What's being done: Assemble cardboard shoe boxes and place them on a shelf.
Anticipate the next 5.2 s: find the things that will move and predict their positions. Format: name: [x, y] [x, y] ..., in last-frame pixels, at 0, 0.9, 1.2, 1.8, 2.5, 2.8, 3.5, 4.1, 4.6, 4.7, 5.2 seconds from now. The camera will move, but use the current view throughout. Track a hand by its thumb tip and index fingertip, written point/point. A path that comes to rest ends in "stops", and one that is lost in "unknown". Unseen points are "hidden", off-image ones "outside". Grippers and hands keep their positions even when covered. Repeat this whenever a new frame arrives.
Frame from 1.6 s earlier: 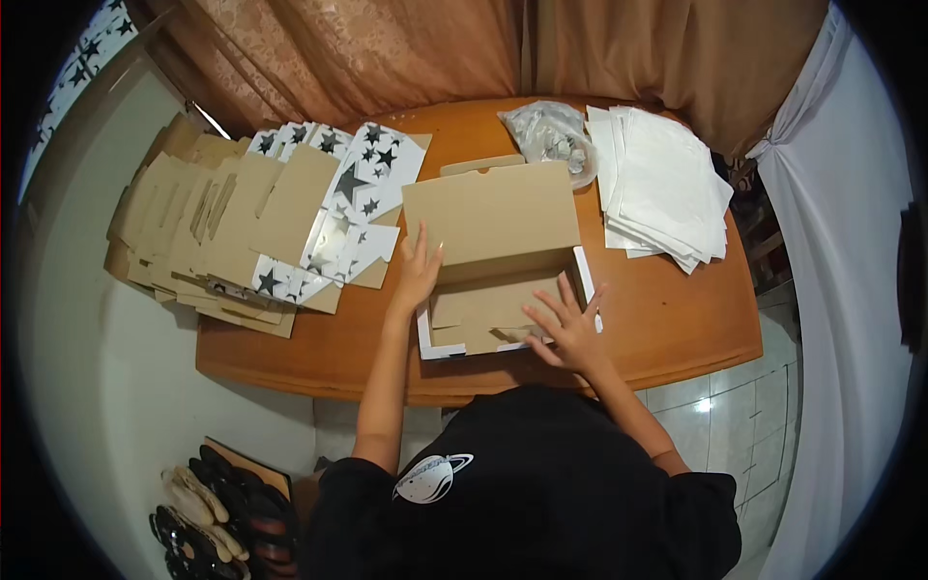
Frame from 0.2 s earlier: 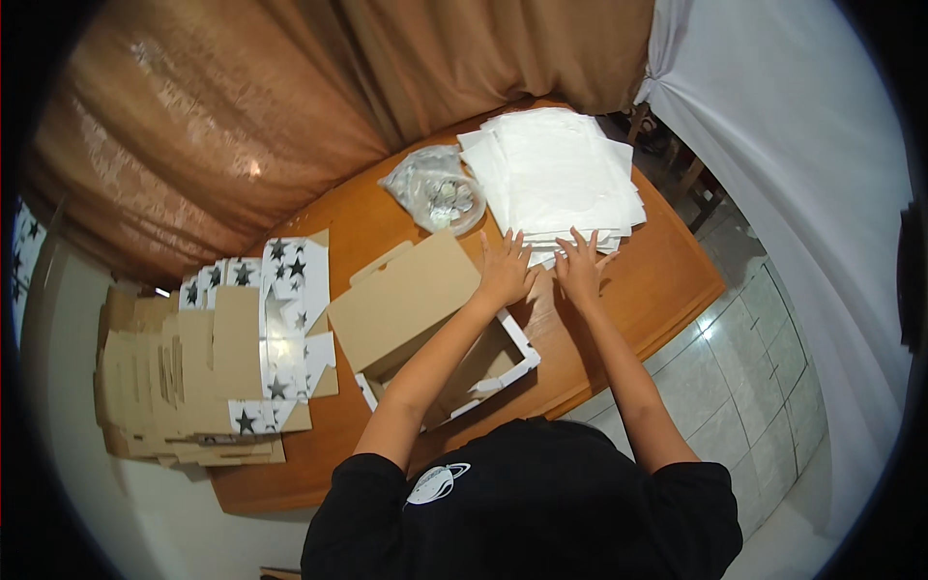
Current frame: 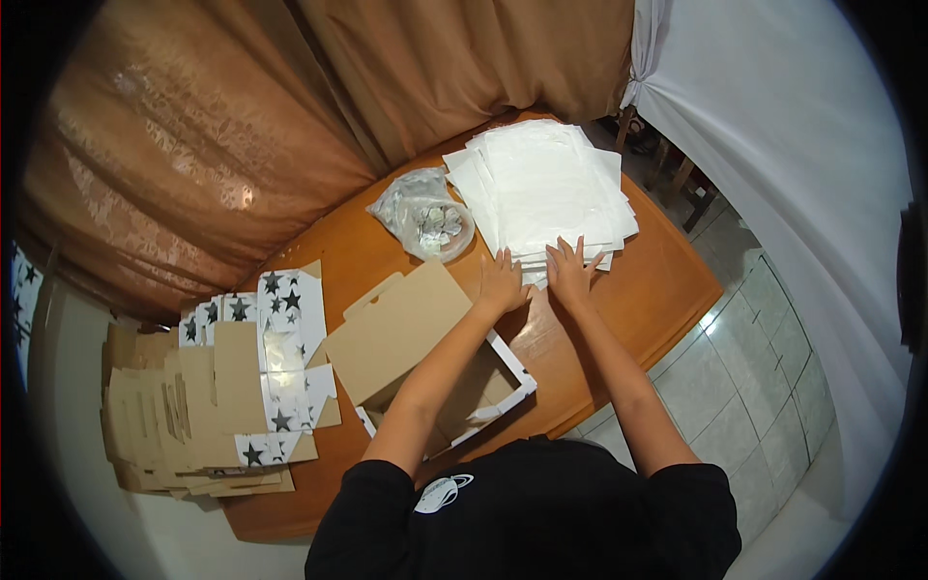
white tissue paper sheet: [545, 191] [518, 290] [444, 331] [416, 368] [424, 356] [424, 356] [447, 354] [442, 356] [434, 363] stops
left hand: [530, 289]/[517, 262] [484, 279]/[460, 235] [408, 345]/[391, 315] unknown
right hand: [550, 266]/[549, 250] [541, 364]/[529, 351] [496, 404]/[480, 397] [460, 445]/[451, 439] [483, 386]/[442, 364] [482, 389]/[446, 381] [501, 393]/[458, 387] [497, 386]/[466, 380] [457, 355]/[438, 334] [454, 330]/[438, 314] [461, 242]/[454, 231]

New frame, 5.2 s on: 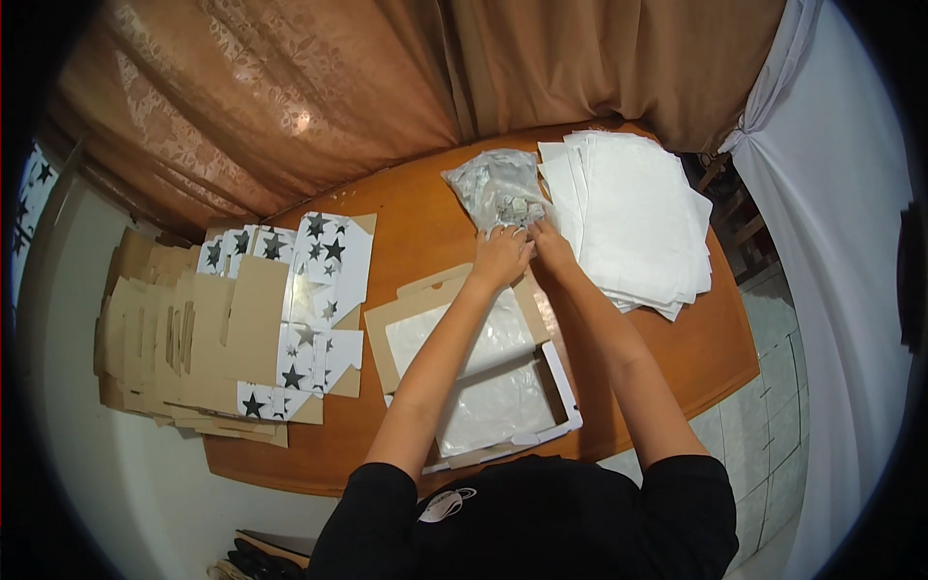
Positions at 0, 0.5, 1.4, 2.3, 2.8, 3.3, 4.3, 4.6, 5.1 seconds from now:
star-patterned cardboard shoe box: [476, 380] [476, 380] [464, 390] [453, 397] [453, 397] [453, 397] [453, 397] [455, 395] [454, 386]
white tissue paper sheet: [476, 370] [476, 370] [476, 370] [461, 375] [460, 407] [470, 409] [466, 414] stops
small silica gel packet: hidden [506, 235] [430, 436] [430, 436] hidden hidden hidden hidden hidden
left hand: [529, 248]/[524, 234] [505, 246]/[499, 228] [397, 389]/[388, 374] [396, 383]/[362, 349] [389, 418]/[398, 419] [399, 425]/[420, 404] [438, 438]/[437, 428] [396, 421]/[371, 398] [379, 382]/[359, 362]
right hand: [535, 242]/[530, 228] [523, 231]/[524, 216] [538, 354]/[553, 328] [517, 353]/[512, 322] [536, 392]/[522, 399] [525, 414]/[514, 396] [493, 451]/[506, 444] [486, 449]/[489, 446] [513, 366]/[534, 335]

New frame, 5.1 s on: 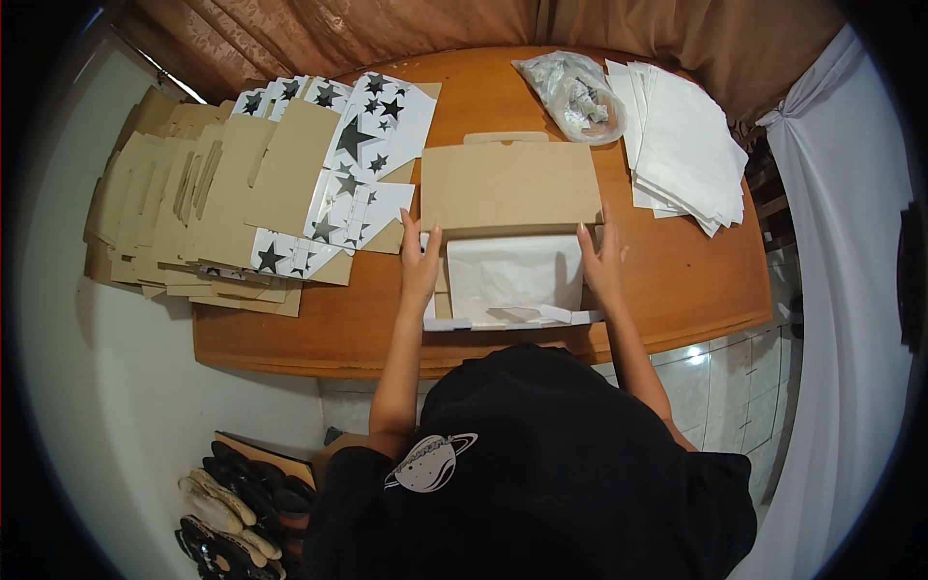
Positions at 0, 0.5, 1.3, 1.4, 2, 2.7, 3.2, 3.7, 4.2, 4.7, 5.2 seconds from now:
star-patterned cardboard shoe box: [510, 249] [519, 248] [511, 251] [510, 251] [508, 243] [510, 245] [511, 243] [513, 240] [514, 239] [468, 256] [475, 264]
left hand: [436, 228]/[410, 210] [413, 243]/[432, 227] [477, 310]/[423, 262] [476, 303]/[423, 258] [478, 304]/[456, 272] [507, 301]/[507, 295] [495, 304]/[502, 282] [481, 245]/[479, 212] [472, 276]/[464, 245] [480, 311]/[438, 276] [494, 334]/[481, 315]
right hand: [582, 230]/[602, 207] [631, 222]/[592, 222] [565, 298]/[575, 260] [564, 296]/[575, 259] [543, 297]/[547, 269] [521, 299]/[513, 284] [522, 295]/[517, 282] [499, 272]/[483, 245] [604, 228]/[597, 211] [562, 301]/[557, 277] [573, 287]/[574, 259]

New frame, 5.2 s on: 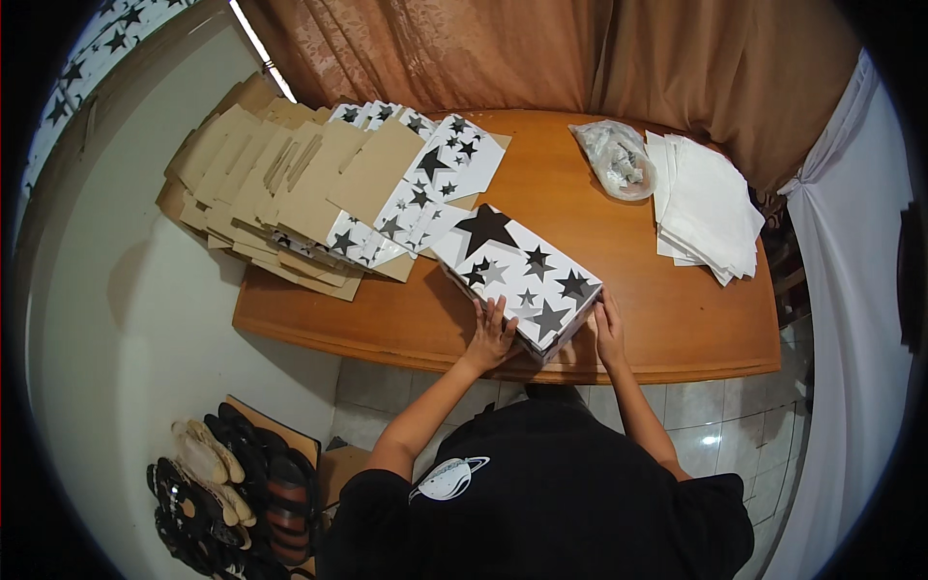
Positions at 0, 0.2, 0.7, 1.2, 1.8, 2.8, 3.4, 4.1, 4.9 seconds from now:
star-patterned cardboard shoe box: [518, 278] [518, 275] [341, 136] hidden hidden hidden hidden hidden hidden
left hand: [524, 344]/[517, 317] [493, 318]/[501, 301] [331, 238]/[305, 222] unknown
right hand: [597, 308]/[600, 287] [579, 325]/[609, 282] [474, 213]/[474, 190] unknown

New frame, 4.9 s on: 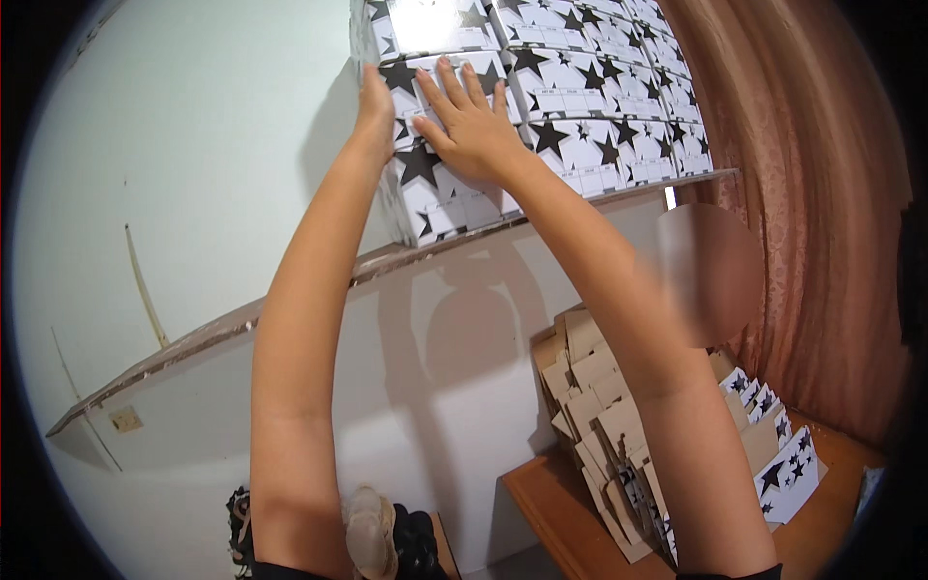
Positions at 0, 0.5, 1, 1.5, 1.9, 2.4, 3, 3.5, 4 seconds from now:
star-patterned cardboard shoe box: [776, 467] [776, 467] [749, 492] [745, 488] [759, 508] [793, 569] [784, 572] hidden hidden
left hand: [371, 61]/[410, 70] [563, 228]/[517, 164] [668, 574]/[673, 547] outside/[704, 563] outside/[730, 565] outside outside outside/[754, 559] outside/[751, 567]
right hand: [416, 124]/[421, 73] [528, 280]/[535, 230] [675, 578]/[694, 558] outside/[716, 562] outside unknown

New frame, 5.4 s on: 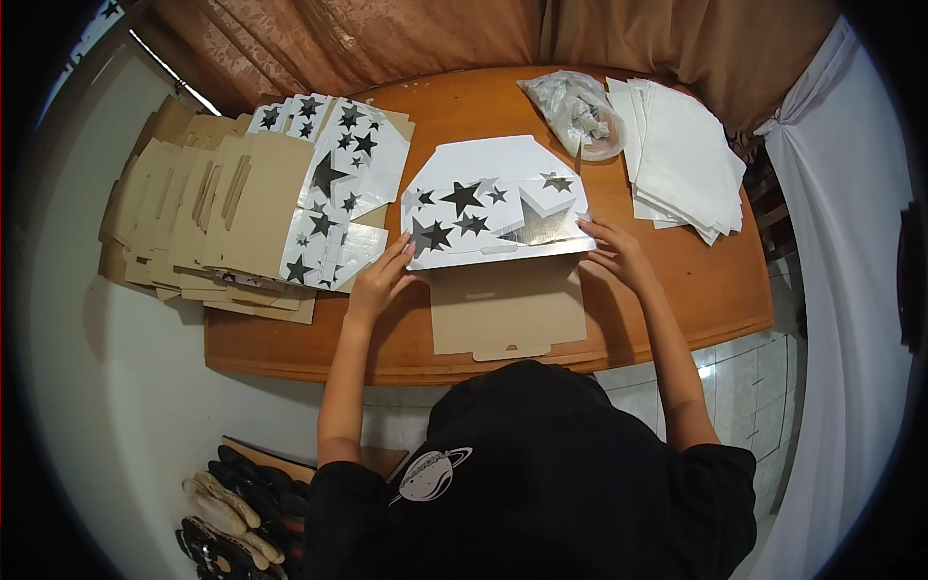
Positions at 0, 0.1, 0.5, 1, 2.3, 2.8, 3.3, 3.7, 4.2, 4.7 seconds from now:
left hand: [415, 277]/[414, 246] [416, 274]/[416, 246] [417, 265]/[415, 244] [429, 265]/[418, 241] [438, 298]/[421, 286] [452, 304]/[410, 279] [442, 299]/[403, 264] [429, 283]/[403, 267] [423, 279]/[378, 256] [412, 281]/[382, 256]
right hand: [589, 258]/[582, 224] [584, 254]/[580, 224] [589, 252]/[584, 224] [589, 253]/[587, 224] [588, 268]/[598, 247] [576, 288]/[590, 265] [593, 275]/[590, 269] [610, 252]/[596, 276] [600, 254]/[665, 253] [597, 253]/[626, 210]

